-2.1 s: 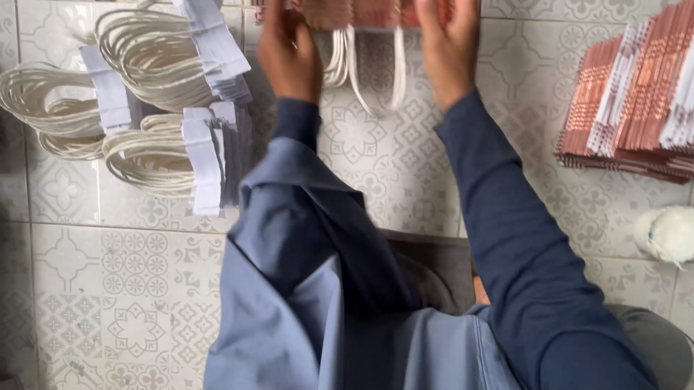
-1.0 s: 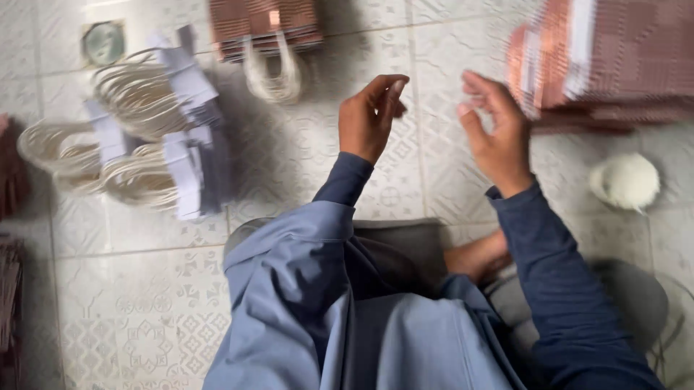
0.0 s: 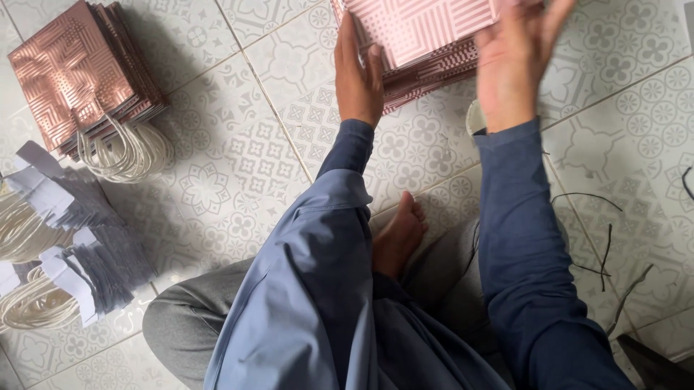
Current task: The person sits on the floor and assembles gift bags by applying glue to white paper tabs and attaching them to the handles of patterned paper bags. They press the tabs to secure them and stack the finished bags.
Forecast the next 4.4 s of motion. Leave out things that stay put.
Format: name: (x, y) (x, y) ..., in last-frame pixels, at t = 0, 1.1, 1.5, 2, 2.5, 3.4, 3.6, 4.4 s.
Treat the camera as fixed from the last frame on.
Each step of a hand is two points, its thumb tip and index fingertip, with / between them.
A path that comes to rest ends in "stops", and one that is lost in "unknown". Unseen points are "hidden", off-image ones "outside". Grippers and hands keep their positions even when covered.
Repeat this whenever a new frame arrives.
pink patterned paper bag with barcode: (428, 22) (271, 171) (277, 163) stops
white cord handle with paper tab: hidden hidden (63, 288) (27, 309) (39, 305) (228, 227) (320, 217) (399, 151)
white cord handle with paper tab: hidden hidden hidden (39, 311) (51, 306) (231, 233) (322, 222) (402, 157)
left hand: (374, 46)/(346, 14) (221, 236)/(204, 224) (32, 321)/outside (2, 340)/outside outside (200, 239)/(216, 234) (253, 219)/(273, 218) (365, 167)/(339, 146)
right hand: (494, 4)/outside (228, 156)/(207, 148) (96, 288)/(91, 259) (56, 310)/(37, 281) (74, 290)/(63, 269) (251, 232)/(236, 193) (344, 184)/(336, 172) (534, 150)/(543, 126)

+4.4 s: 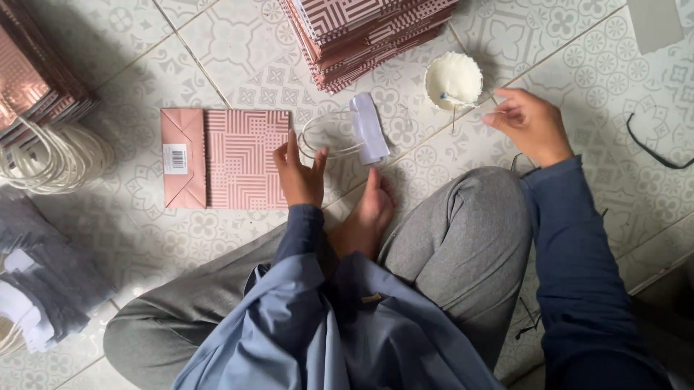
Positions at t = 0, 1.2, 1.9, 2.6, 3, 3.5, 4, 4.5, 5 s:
white cord handle with paper tab: (356, 130) (360, 126) (360, 126) (360, 126) (360, 126) (407, 154) stops
white cord handle with paper tab: (359, 135) hidden hidden hidden (362, 137) (354, 133) (338, 117) (349, 123) (342, 125)
thin glue applicator stick: (463, 102) (378, 87) (378, 92) (379, 95) (400, 116) (421, 87) (419, 76) (356, 99) (358, 140)
left hand: (323, 151)/(292, 131) (356, 143)/(340, 115) (358, 148)/(341, 115) (357, 146)/(340, 116) (356, 147)/(342, 115) (343, 158)/(348, 136) (308, 128)/(311, 127) (347, 145)/(332, 115) (336, 142)/(327, 110)
right hand: (487, 115)/(493, 89) (383, 79)/(381, 81) (380, 88)/(370, 85) (382, 96)/(377, 97) (420, 109)/(417, 110) (455, 79)/(454, 80) (453, 70)/(451, 70) (364, 100)/(355, 99) (368, 137)/(360, 142)

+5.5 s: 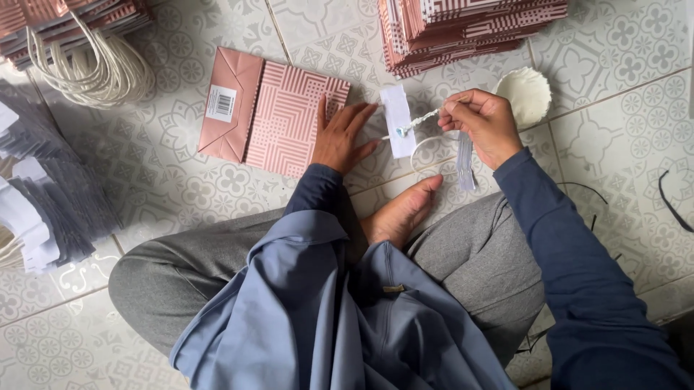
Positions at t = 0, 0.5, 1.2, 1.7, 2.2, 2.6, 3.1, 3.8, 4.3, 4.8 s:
white cord handle with paper tab: (454, 158) (454, 158) (427, 155) (376, 137) (348, 116) (401, 124) stops
white cord handle with paper tab: (388, 124) (392, 133) (392, 121) (367, 94) (279, 98) (316, 127) (373, 138) (366, 139) (381, 161) (379, 163)
thin glue applicator stick: (423, 119) (422, 103) (434, 133) (441, 116) (443, 107) (452, 98) (410, 127) (490, 108) (526, 117) (523, 118)
left hand: (381, 142)/(375, 105) (385, 148)/(374, 110) (391, 141)/(374, 104) (370, 115)/(342, 84) (266, 109)/(264, 85) (306, 131)/(310, 113) (364, 157)/(353, 117) (360, 158)/(347, 125) (370, 180)/(364, 144) (370, 181)/(365, 147)
right hand: (447, 106)/(445, 101) (449, 102)/(447, 97) (472, 121)/(467, 117) (487, 112)/(481, 108) (492, 107)/(486, 104) (503, 103)/(498, 98) (447, 117)/(444, 112) (538, 117)/(534, 116) (567, 124)/(555, 119) (563, 128)/(556, 119)

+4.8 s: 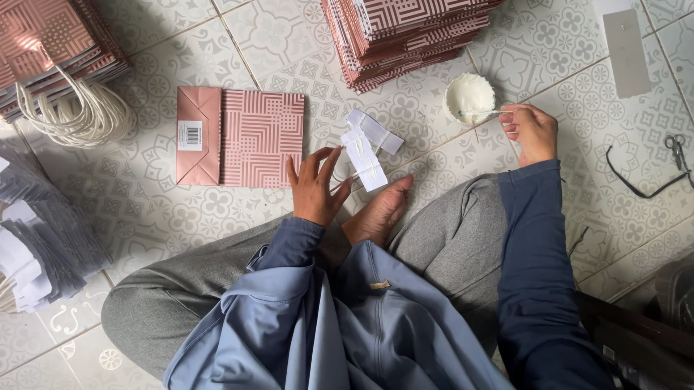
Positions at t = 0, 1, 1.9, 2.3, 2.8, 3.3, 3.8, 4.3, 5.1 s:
pink patterned paper bag with barcode: (241, 138) (241, 138) (241, 138) (241, 138) (239, 134) (225, 134) (202, 125) (203, 124) (216, 125)
white cord handle with paper tab: (355, 163) (356, 164) (374, 152) (370, 152) (421, 124) (324, 161) (290, 133) (285, 139) (287, 142)
thin glue applicator stick: (480, 112) (490, 108) (495, 103) (502, 100) stops
left hand: (348, 181)/(339, 149) (349, 182)/(340, 151) (371, 175)/(354, 140) (382, 180)/(349, 151) (317, 159)/(286, 127) (268, 151)/(246, 125) (240, 137)/(228, 112) (244, 137)/(232, 114) (265, 143)/(245, 117)
right hand: (514, 113)/(507, 106) (516, 99)/(507, 102) (504, 100)/(505, 93) (369, 159)/(370, 147) (387, 141)/(382, 138) (345, 156)/(337, 140) (312, 119)/(309, 117) (296, 124)/(292, 120) (297, 125)/(293, 121)

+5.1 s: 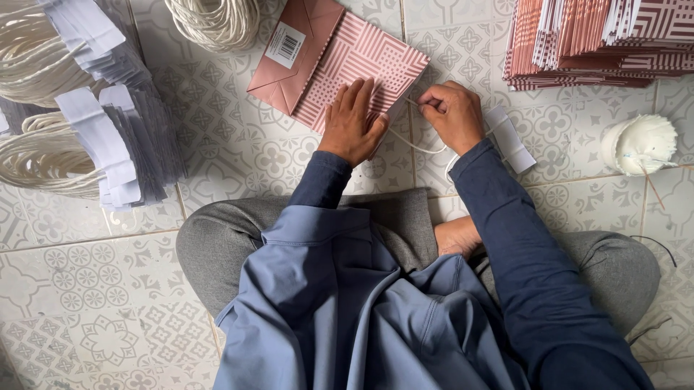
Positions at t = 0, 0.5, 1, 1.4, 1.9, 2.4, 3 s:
white cord handle with paper tab: (403, 121) (404, 122) (407, 123) (408, 128) (414, 131) (416, 129) (425, 132)
left hand: (386, 117)/(372, 78) (388, 127)/(379, 87) (389, 130)/(377, 88) (395, 90)/(392, 58) (422, 68)/(421, 31) stops
right hand: (424, 107)/(422, 101) (424, 108)/(420, 104) (424, 108)/(420, 107) (425, 107)/(421, 108) (425, 106)/(424, 106) (421, 109)/(423, 102) (431, 99)/(432, 87)

